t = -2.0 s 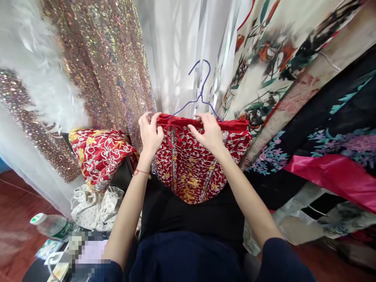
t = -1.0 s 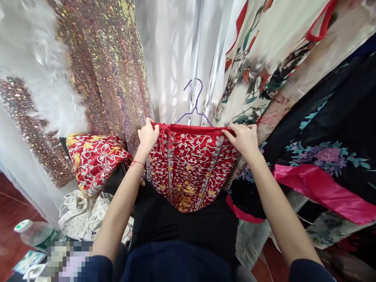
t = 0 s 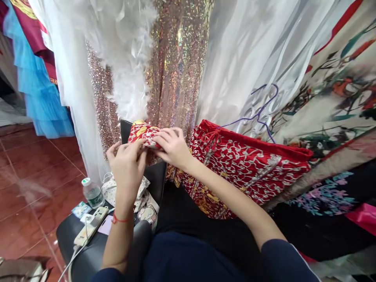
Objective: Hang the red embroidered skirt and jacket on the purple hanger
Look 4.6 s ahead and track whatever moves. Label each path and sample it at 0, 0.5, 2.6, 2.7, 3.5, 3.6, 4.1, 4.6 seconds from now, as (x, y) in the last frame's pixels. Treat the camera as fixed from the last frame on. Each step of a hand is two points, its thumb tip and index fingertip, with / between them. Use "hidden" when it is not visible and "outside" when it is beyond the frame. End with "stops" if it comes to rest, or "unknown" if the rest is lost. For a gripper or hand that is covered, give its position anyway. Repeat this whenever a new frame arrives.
red and gold embroidered jacket: (144, 136) (183, 156) (185, 150) (186, 151) (196, 156) (197, 155) (206, 152) (210, 155)
left hand: (145, 148)/(146, 141) (159, 141)/(158, 155) (195, 108)/(188, 106) (196, 113)/(190, 111) (227, 115)/(220, 117) (229, 113)/(222, 115) (244, 116)/(243, 122) (252, 116)/(244, 114)
right hand: (154, 149)/(151, 140) (191, 111)/(190, 113) unknown

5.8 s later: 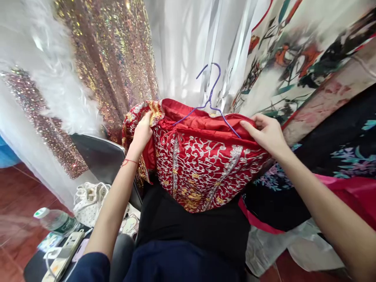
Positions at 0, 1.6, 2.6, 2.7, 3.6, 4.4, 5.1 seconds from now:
red embroidered skirt: (203, 168) (226, 179) (196, 158) (196, 158) hidden hidden hidden
red and gold embroidered jacket: (150, 137) (201, 146) (213, 157) (211, 154) (202, 157) (198, 159) (203, 159)
left hand: (147, 129)/(151, 114) (251, 141)/(247, 133) (212, 167)/(213, 164) (209, 159)/(208, 155) (193, 175)/(190, 180) (181, 176)/(174, 172) (213, 197)/(212, 196)
right hand: (236, 127)/(244, 132) outside/(367, 154) (257, 135)/(256, 150) (259, 132)/(275, 148) (277, 177)/(275, 185) (198, 152)/(198, 143) (208, 129)/(209, 133)

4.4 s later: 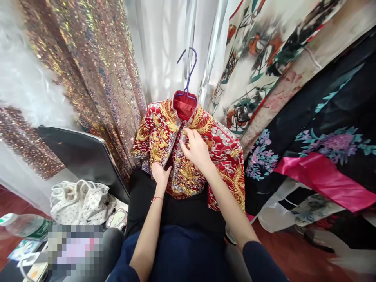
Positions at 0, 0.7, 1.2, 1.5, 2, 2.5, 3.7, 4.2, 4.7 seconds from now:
red and gold embroidered jacket: (182, 149) (186, 147) (189, 145) (189, 146) (187, 146) (185, 144) (189, 138) stops
left hand: (168, 167)/(160, 164) (197, 183)/(196, 182) (184, 176)/(184, 172) (181, 176)/(181, 176) (180, 180)/(179, 178) (174, 178)/(175, 178) (178, 180)/(180, 181) stops
right hand: (181, 140)/(181, 132) (187, 116)/(189, 120) (194, 123)/(197, 131) (193, 123)/(195, 121) (200, 115)/(197, 110) (177, 176)/(175, 177) (182, 182)/(179, 182) (181, 183)/(179, 183) unknown

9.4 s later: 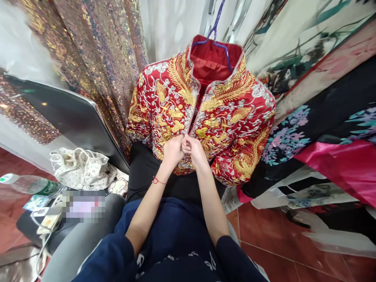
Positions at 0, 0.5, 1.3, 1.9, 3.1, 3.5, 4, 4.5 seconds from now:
red embroidered skirt: hidden hidden (177, 166) (182, 174) (179, 182) (182, 180) (181, 174) (181, 174)
red and gold embroidered jacket: (197, 114) (198, 117) (191, 119) (189, 119) (188, 119) (187, 125) (188, 122) (190, 123)
purple wire hanger: (213, 33) (213, 33) (213, 33) (207, 27) (209, 30) (208, 28) (210, 26) (210, 26)
left hand: (184, 146)/(185, 146) (188, 146)/(189, 145) (181, 93)/(181, 82) (180, 58)/(177, 35) (159, 66)/(152, 78) (170, 88)/(152, 81) (171, 89)/(153, 83) (172, 90)/(153, 84)
right hand: (183, 129)/(186, 145) (188, 111)/(189, 135) (225, 83)/(221, 107) (234, 62)/(232, 74) (239, 79)/(239, 92) (229, 88)/(237, 92) (186, 118)/(185, 120) (187, 113)/(189, 115)

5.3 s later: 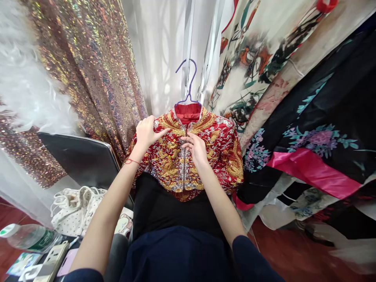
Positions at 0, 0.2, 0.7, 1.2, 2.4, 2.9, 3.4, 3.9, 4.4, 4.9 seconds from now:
red and gold embroidered jacket: (185, 151) (185, 150) (186, 149) (185, 149) (185, 148) (186, 146) (187, 147) (187, 148) (189, 152) (200, 150)
left hand: (170, 128)/(156, 126) (170, 129)/(156, 126) (170, 128)/(156, 125) (170, 128)/(156, 125) (182, 163)/(176, 161) (181, 174)/(177, 182) (176, 177)/(175, 180) (171, 170)/(167, 168) (186, 152)/(168, 135) (152, 126)/(138, 100)
right hand: (188, 132)/(186, 133) (189, 134)/(187, 132) (189, 135)/(188, 133) (186, 126)/(183, 131) (179, 172)/(179, 172) (178, 182)/(178, 183) (176, 182)/(177, 182) (193, 145)/(191, 149) (196, 117)/(198, 117) (197, 117)/(200, 119)

